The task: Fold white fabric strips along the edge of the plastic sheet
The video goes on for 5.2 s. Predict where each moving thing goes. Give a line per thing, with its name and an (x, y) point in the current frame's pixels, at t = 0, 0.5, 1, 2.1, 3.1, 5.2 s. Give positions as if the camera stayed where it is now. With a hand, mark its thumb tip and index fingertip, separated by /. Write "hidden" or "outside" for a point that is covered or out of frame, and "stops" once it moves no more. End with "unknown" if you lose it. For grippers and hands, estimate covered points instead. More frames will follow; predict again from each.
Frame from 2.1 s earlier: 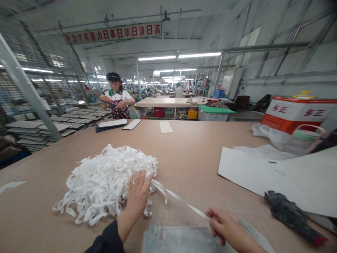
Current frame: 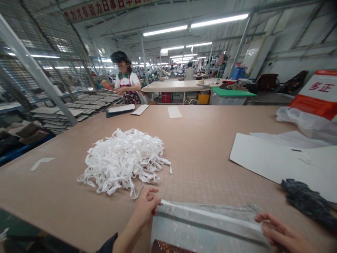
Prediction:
white fabric strip: (210, 214) (214, 218) (212, 213) (211, 208) (210, 206) (212, 205)
left hand: (162, 196)/(159, 193) (166, 207)/(164, 213) (164, 208)/(164, 211) (167, 214)/(181, 207) (215, 212)/(222, 211) unknown
right hand: (259, 226)/(256, 227) (266, 222)/(269, 232) (259, 218)/(259, 219) (260, 212)/(261, 217) (264, 213)/(261, 213) (280, 221)/(273, 219)

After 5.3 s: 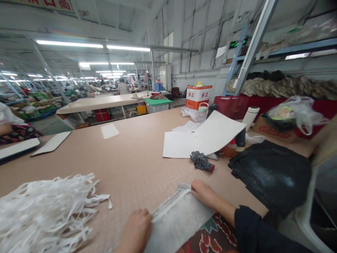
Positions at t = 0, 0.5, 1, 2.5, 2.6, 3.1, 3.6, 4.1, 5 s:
grey sheet with patterned underside: (170, 226) (185, 214) (189, 213) (187, 215) (187, 216) (175, 223) (159, 241) (168, 232) (160, 234)
left hand: (146, 224)/(151, 226) (185, 191)/(183, 190) (182, 194)/(186, 189) (181, 192)/(184, 191) (180, 192)/(184, 192) (162, 216)/(167, 213) outside outside outside
right hand: (194, 191)/(192, 192) (191, 189)/(186, 181) (188, 185)/(188, 186) (187, 184)/(184, 185) (188, 187)/(183, 190) (189, 198)/(185, 199) (191, 200)/(183, 202) outside outside

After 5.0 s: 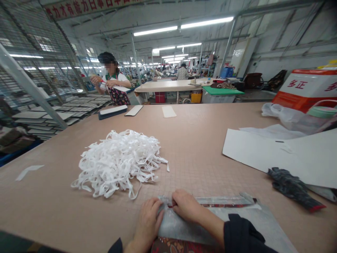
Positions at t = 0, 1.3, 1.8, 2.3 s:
grey sheet with patterned underside: (213, 214) (200, 227) (201, 227) (217, 215)
left hand: (162, 211)/(163, 205) (160, 211)/(167, 205) (161, 209)/(168, 204) (163, 209)/(171, 204)
right hand: (177, 207)/(174, 206) (166, 197)/(164, 199) (171, 196)/(166, 197) (174, 210)/(172, 208)

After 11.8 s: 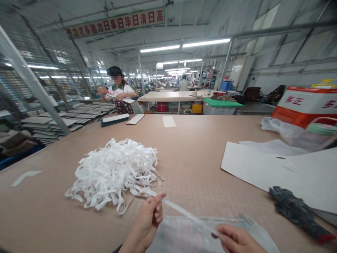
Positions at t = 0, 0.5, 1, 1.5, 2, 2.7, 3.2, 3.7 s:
white fabric strip: (187, 213) (195, 221) (203, 228) (199, 224) (200, 224) (202, 222) (199, 220) (208, 216)
left hand: (162, 194)/(164, 195) (155, 200)/(157, 200) (161, 219)/(160, 221) (157, 223)/(158, 227) (157, 223)/(158, 227) (162, 232)/(176, 222) (177, 233)/(190, 222) (205, 228)/(214, 224)

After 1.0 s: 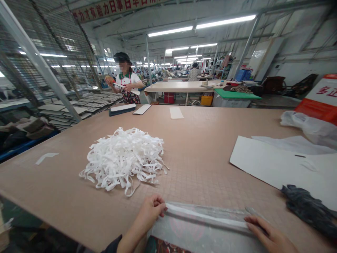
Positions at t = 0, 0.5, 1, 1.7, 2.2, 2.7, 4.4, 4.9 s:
white fabric strip: (206, 217) (202, 213) (203, 213) (205, 211) (203, 209) (212, 206) (210, 208) (205, 209)
left hand: (165, 205)/(164, 206) (161, 208)/(162, 211) (162, 208)/(162, 211) (166, 216)/(180, 209) (180, 218)/(194, 210) (209, 217)/(217, 214) (221, 220)/(231, 215) unknown
right hand: (249, 225)/(245, 223) (242, 220)/(240, 218) (243, 219)/(241, 217) (244, 216)/(240, 216) (245, 215)/(241, 216) (246, 215)/(242, 214) (260, 218)/(251, 214) (274, 234)/(258, 223)

